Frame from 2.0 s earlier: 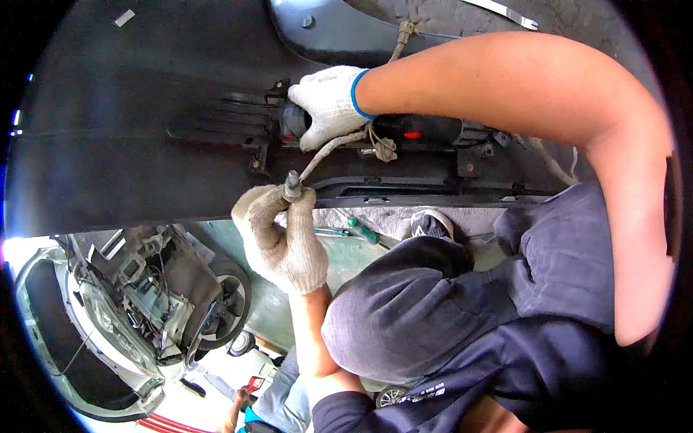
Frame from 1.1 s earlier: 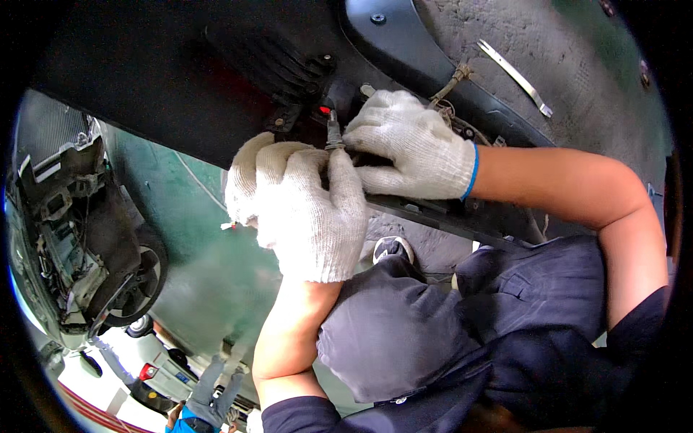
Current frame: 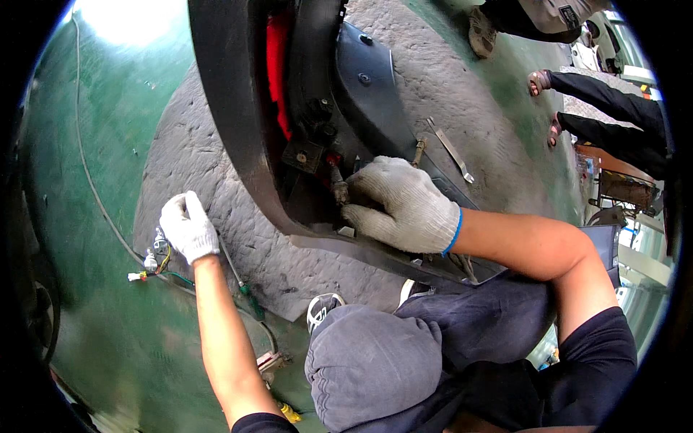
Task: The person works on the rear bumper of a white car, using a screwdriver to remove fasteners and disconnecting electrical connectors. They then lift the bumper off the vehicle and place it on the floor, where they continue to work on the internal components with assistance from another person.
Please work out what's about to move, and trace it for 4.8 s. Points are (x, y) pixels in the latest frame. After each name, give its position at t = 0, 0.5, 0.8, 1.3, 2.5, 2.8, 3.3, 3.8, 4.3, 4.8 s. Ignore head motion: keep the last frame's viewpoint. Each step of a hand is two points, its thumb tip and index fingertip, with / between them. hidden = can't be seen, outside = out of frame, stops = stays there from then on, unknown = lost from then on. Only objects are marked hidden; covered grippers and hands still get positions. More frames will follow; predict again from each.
taped wiring harness with bulb sockets: (341, 191) (333, 176) (328, 174) (324, 170) (350, 170) (359, 173) (349, 164) (348, 165) (343, 168) (413, 149)
black plastic car bumper: (336, 173) (330, 157) (327, 156) (325, 155) (322, 189) (327, 193) (319, 210) (318, 210) (317, 212) (315, 216)
left hand: (191, 195)/(186, 200) (190, 192)/(189, 199) (204, 196)/(179, 189) (194, 192)/(187, 191) (275, 179)/(285, 122) (281, 174)/(289, 122) (280, 188)/(288, 123) (283, 179)/(306, 110) (276, 169)/(289, 135) (268, 164)/(285, 128)
right hand: (347, 216)/(361, 200) (339, 191)/(364, 183) (335, 186)/(360, 182) (331, 185)/(354, 175) (324, 156)/(315, 146) (337, 169)/(323, 146) (316, 191)/(316, 139) (324, 192)/(322, 142) (312, 195)/(316, 149) (297, 194)/(315, 151)

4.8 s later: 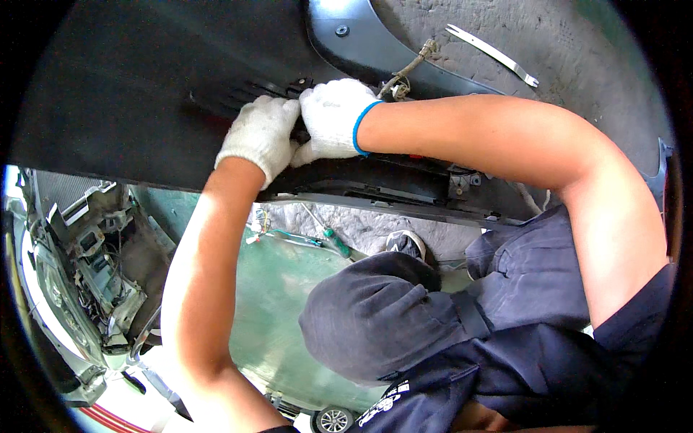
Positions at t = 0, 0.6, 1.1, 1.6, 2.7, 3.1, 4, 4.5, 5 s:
green-handled screwdriver: (329, 234) (329, 234) (329, 234) (329, 234) (329, 234) (329, 234) (308, 217) (311, 267) (284, 45)
taped wiring harness with bulb sockets: (394, 82) (396, 77) (396, 80) (399, 77) (357, 101) stops
black plastic car bumper: (344, 168) (343, 164) (343, 163) (343, 163) (350, 138) (339, 138) (339, 138) (339, 138) (343, 129)
left hand: (285, 143)/(289, 113) (300, 166)/(292, 109) (304, 153)/(291, 115) (305, 152)/(294, 113) (207, 215)/(192, 211) (233, 203)/(234, 188) (321, 223)/(314, 213) (331, 273)/(331, 255) (233, 180)/(234, 159)
right hand: (301, 161)/(321, 118) (306, 157)/(327, 112) (308, 155)/(321, 111) (313, 152)/(324, 107) (306, 97)/(332, 82) (342, 65)/(354, 50) (305, 105)/(278, 88) (334, 256)/(325, 250) (398, 28)/(368, 10)

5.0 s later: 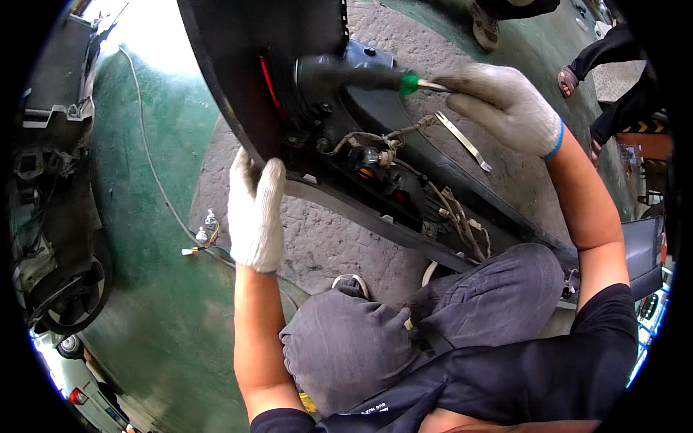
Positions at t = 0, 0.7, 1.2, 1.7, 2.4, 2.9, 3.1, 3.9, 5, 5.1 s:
green-handled screwdriver: (406, 82) (374, 112) (379, 125) (370, 132) (350, 149) (365, 139) (347, 126) (228, 226) hidden hidden
black plastic car bumper: (352, 162) (356, 166) (356, 171) (350, 175) (352, 176) (356, 171) (348, 175) (377, 146) (377, 136) (372, 140)
left hand: (263, 160)/(256, 145) (245, 134)/(262, 132) (239, 139)/(251, 135) (234, 149)/(242, 139) (262, 133)/(261, 125) (275, 128)/(268, 117) (279, 154)/(257, 143) (197, 176)/(221, 166) (279, 212)/(263, 216) (268, 190)/(254, 193)
right hand: (457, 106)/(442, 89) (429, 120)/(396, 116) (419, 134)/(393, 126) (407, 144)/(399, 139) (410, 147)/(384, 141) (413, 145)/(395, 137) (416, 128)/(388, 111) (378, 124)/(357, 110) (359, 113)/(343, 99) (357, 116)/(341, 103)

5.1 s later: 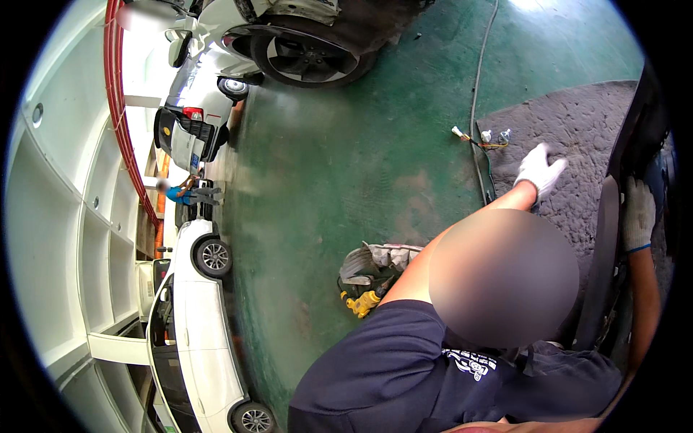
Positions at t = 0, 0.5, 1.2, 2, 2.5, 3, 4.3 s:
taped wiring harness with bulb sockets: hidden (654, 255) (654, 266) (626, 213) (620, 209) (609, 191) hidden
black plastic car bumper: (617, 222) (622, 198) (616, 220) (614, 217) (599, 219) (599, 220) (590, 214)
left hand: (563, 163)/(549, 153) (627, 164)/(615, 143) (623, 157)/(614, 146) (592, 142)/(590, 134) (577, 151)/(571, 135) (583, 158)/(578, 137) (593, 176)/(587, 174)
right hand: (630, 195)/(631, 176) (617, 191)/(620, 197) (618, 197)/(621, 201) (637, 213)/(639, 211) (626, 211)/(628, 212) (611, 200)/(617, 187) (597, 178)/(596, 183)

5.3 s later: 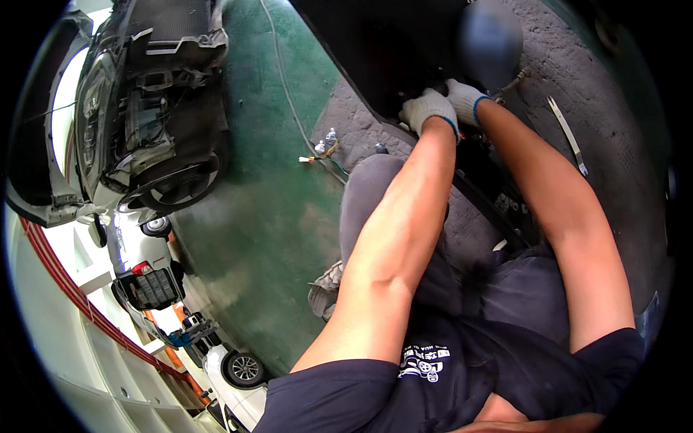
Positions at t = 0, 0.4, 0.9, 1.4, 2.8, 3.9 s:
taped wiring harness with bulb sockets: (509, 84) (511, 89) (451, 109) (421, 109) (481, 110) (470, 160)
black plastic car bumper: (471, 152) (472, 151) (441, 128) (420, 139) (447, 134) (447, 134)
left hand: (426, 97)/(421, 103) (436, 109)/(427, 108) (423, 126)/(417, 120) (400, 106)/(398, 106) (460, 108)/(456, 95) (450, 153)/(454, 118)
right hand: (424, 105)/(439, 98) (429, 113)/(448, 94) (427, 91)/(441, 91) (430, 92)/(433, 85) (503, 119)/(492, 112) (475, 172)/(474, 166)

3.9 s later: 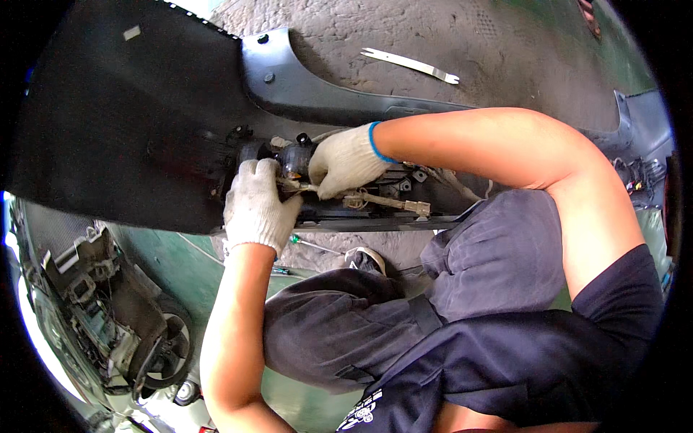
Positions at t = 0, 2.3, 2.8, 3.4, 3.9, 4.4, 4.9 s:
taped wiring harness with bulb sockets: (316, 189) hidden hidden hidden (295, 178) (288, 165) (288, 166)
left hand: (294, 200)/(272, 167) (248, 177)/(246, 179) (252, 188)/(249, 184) (251, 196)/(251, 192) (280, 193)/(269, 191) (281, 187)/(269, 186) (289, 187)/(272, 191)

